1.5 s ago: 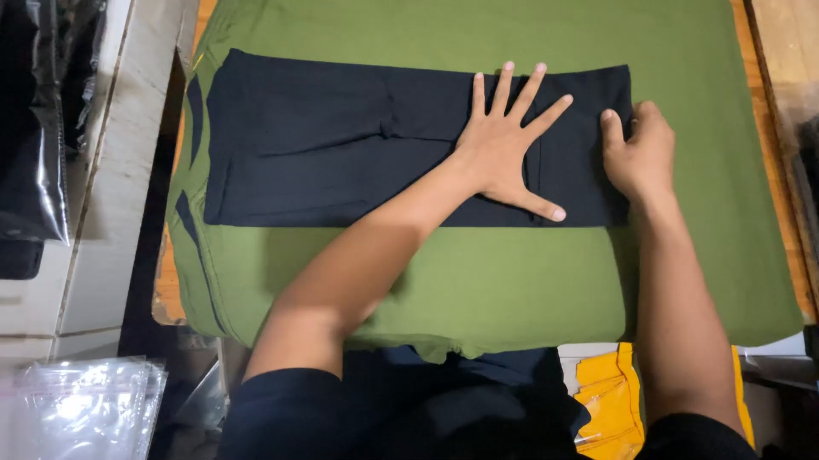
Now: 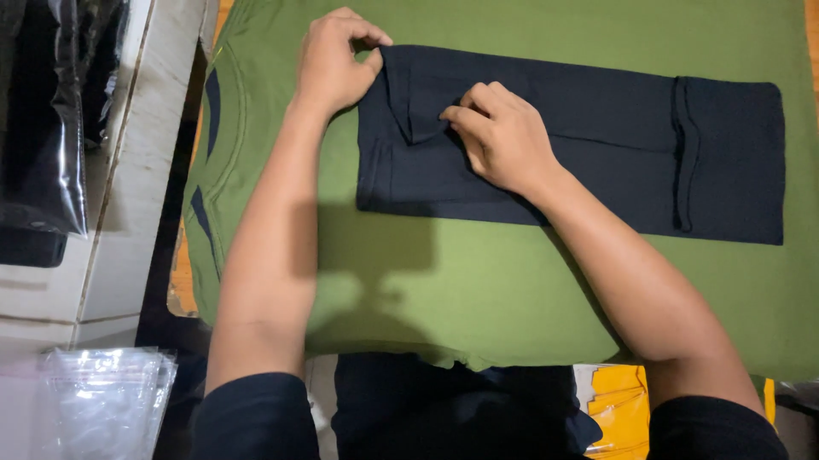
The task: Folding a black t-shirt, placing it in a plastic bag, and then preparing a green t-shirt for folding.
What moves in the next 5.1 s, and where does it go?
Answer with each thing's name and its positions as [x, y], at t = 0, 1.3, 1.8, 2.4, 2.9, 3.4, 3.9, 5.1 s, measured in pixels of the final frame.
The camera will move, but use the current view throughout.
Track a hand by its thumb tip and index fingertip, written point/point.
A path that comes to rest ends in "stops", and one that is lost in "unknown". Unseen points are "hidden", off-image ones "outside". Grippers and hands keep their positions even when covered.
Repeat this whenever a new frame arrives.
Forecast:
black t-shirt: [569, 143] [575, 144] [579, 146] [580, 144] [582, 145] [576, 144] [586, 140] [568, 141]
left hand: [372, 53]/[391, 45] [397, 96]/[398, 87] [395, 95]/[402, 93] [358, 43]/[369, 21] [498, 135]/[482, 73] [517, 138]/[520, 130] [535, 150]/[540, 112] [342, 29]/[329, 2]
right hand: [455, 115]/[446, 113] [499, 78]/[494, 82] [498, 83]/[493, 78] [458, 153]/[456, 130] [498, 147]/[509, 77] [649, 137]/[644, 135] [663, 138]/[660, 134] [766, 145]/[783, 163]

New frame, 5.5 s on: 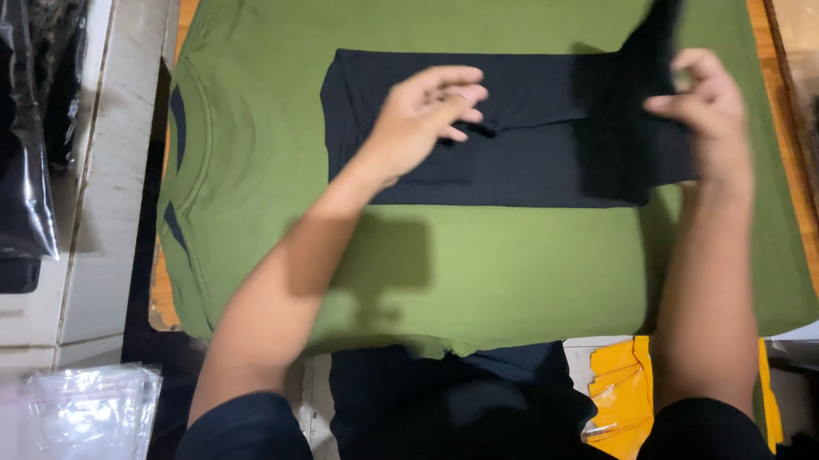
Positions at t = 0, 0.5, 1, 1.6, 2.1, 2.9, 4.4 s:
black t-shirt: [525, 125] [463, 114] [429, 122] [433, 129] [431, 126] [521, 126] [520, 127]
left hand: [469, 98]/[479, 76] [423, 69]/[400, 71] [344, 85]/[335, 93] [429, 102]/[395, 54] [352, 61]/[309, 4] [492, 222]/[515, 110] [442, 47]/[443, 55]
right hand: [651, 107]/[679, 70] [445, 124]/[440, 109] [417, 140]/[431, 68] [444, 115]/[462, 54] [500, 113]/[552, 56] [636, 79]/[606, 67] [578, 25]/[593, 29]

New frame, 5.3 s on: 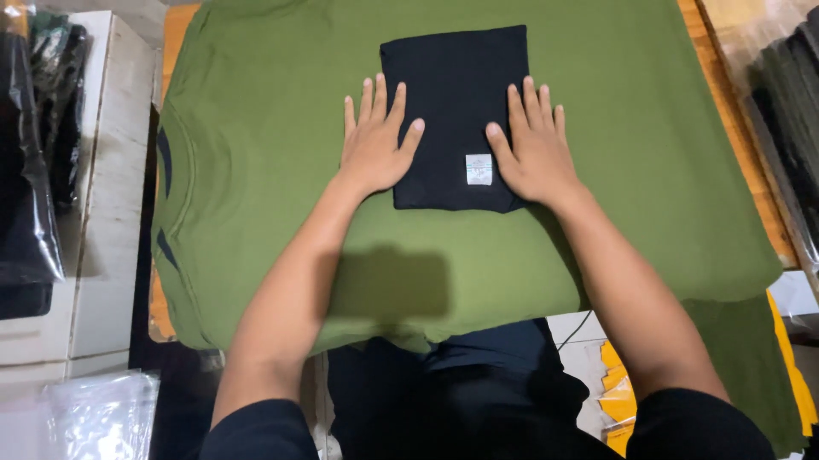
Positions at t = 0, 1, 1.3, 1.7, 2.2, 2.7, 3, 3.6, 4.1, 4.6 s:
clear plastic bag: hidden outside outside outside outside [329, 186] [348, 104] [313, 88] [310, 93] [303, 99]
left hand: [421, 121]/[403, 83] [357, 331]/[345, 291] outside outside outside [363, 216]/[366, 205] [367, 134]/[385, 120] [289, 130]/[327, 125] [365, 117]/[374, 113] [373, 139]/[382, 134]
right hand: [491, 126]/[512, 87] [512, 219]/[535, 174] [512, 218]/[538, 175] [512, 223]/[536, 178] [516, 222]/[539, 175] [517, 222]/[544, 176] [518, 222]/[544, 174] [555, 163]/[566, 140] [528, 108]/[534, 116] [538, 110]/[542, 99]

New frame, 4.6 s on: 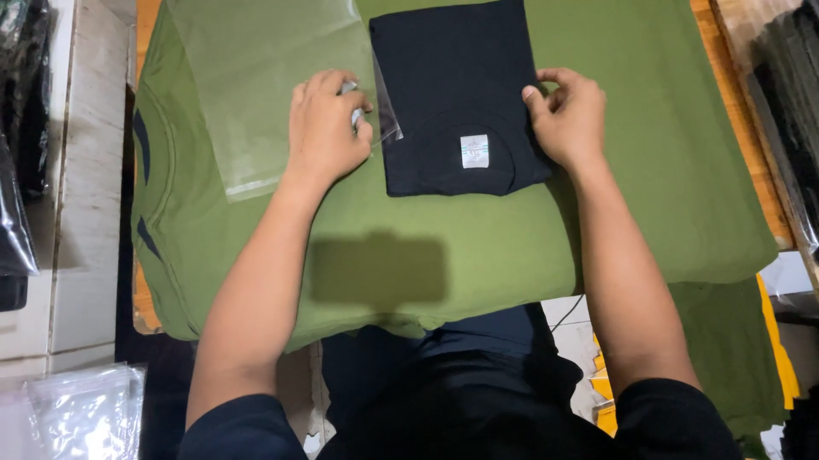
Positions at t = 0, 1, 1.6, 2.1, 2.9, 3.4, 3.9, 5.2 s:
black t-shirt: [458, 100] [460, 103] [457, 105] [458, 103] [459, 100] [467, 96] [467, 88] [439, 110]
left hand: [355, 122]/[365, 116] [481, 140]/[465, 85] [383, 28]/[371, 50] [375, 25]/[369, 35] [456, 100]/[417, 83] [422, 95]/[395, 93] [468, 110]/[429, 19] [402, 34]/[403, 24]
right hand: [528, 90]/[533, 79] [463, 57]/[482, 16] [454, 72]/[482, 22] [449, 85]/[483, 26] [510, 72]/[533, 64] [505, 59]/[502, 41] [474, 64]/[470, 12] [460, 111]/[444, 76]

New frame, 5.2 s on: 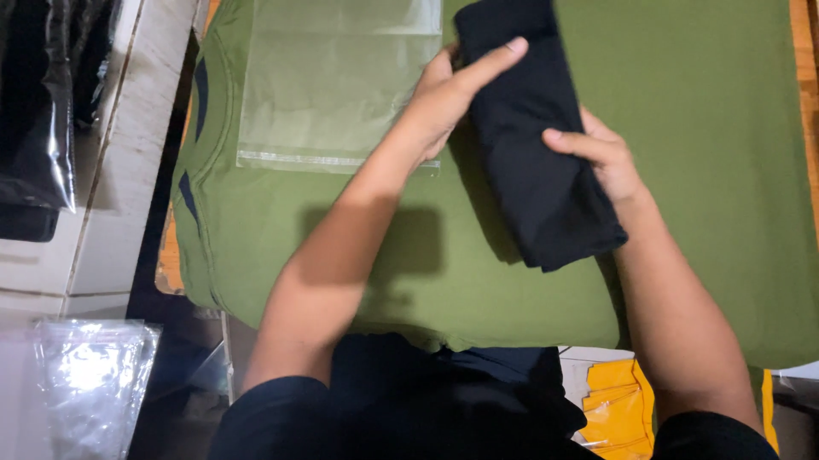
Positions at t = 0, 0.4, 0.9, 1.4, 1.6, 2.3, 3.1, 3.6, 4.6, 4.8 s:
black t-shirt: [531, 134] [528, 135] [573, 109] [587, 106] [581, 112] [533, 140] [537, 159] [537, 160] [547, 110] [554, 106]
clear plastic bag: [343, 66] [343, 66] [394, 60] [401, 63] [402, 58] [393, 31] [413, 33] [433, 38] [542, 26] [548, 38]
left hand: [518, 48]/[510, 34] [491, 49]/[480, 47] [436, 68]/[388, 80] [427, 153]/[428, 138] [406, 113]/[432, 124] [432, 21]/[435, 35] [462, 24]/[460, 39] [509, 82]/[515, 40] [513, 52]/[440, 55] [528, 76]/[454, 39]
right hand: [550, 139]/[536, 97] [548, 139]/[535, 103] [593, 101]/[584, 70] [607, 92]/[598, 63] [604, 100]/[594, 60] [541, 146]/[524, 103] [534, 165]/[513, 131] [536, 147]/[514, 111] [564, 107]/[560, 75] [574, 96]/[574, 77]

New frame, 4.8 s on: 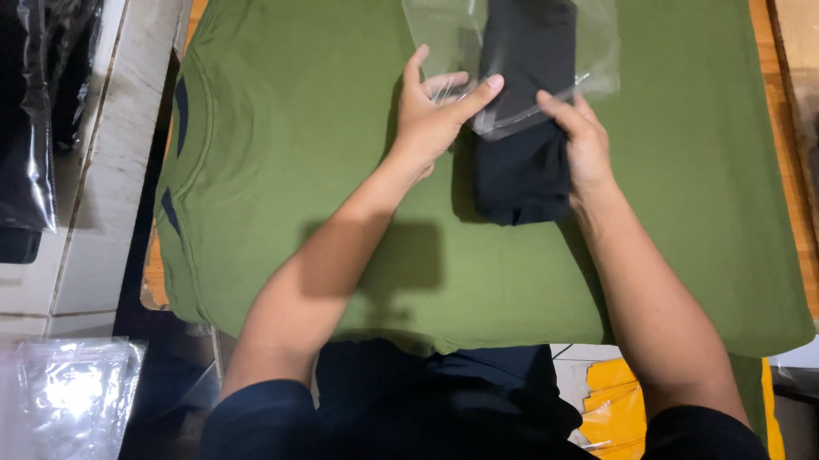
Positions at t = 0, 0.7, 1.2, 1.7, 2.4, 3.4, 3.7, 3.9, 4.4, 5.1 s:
black t-shirt: [525, 109] [497, 151] [505, 124] [514, 123] [502, 125] [516, 130] [534, 122] [524, 117] [532, 120] [548, 102]
clear plastic bag: [512, 45] [458, 31] [471, 30] [482, 29] [500, 54] [495, 58] [492, 60] [495, 62] [517, 75] [545, 81]
left hand: [493, 82]/[424, 49] [421, 32]/[381, 16] [464, 57]/[405, 20] [453, 59]/[387, 9] [497, 83]/[438, 50] [478, 66]/[424, 31] [442, 45]/[396, 41] [472, 64]/[416, 29] [515, 98]/[446, 35] [543, 143]/[482, 46]
right hand: [542, 98]/[541, 80] [510, 143]/[490, 118] [520, 117]/[512, 88] [530, 109]/[509, 110] [517, 117]/[507, 86] [527, 114]/[518, 87] [542, 101]/[536, 76] [540, 100]/[532, 67] [541, 97]/[547, 69] [567, 79]/[581, 39]

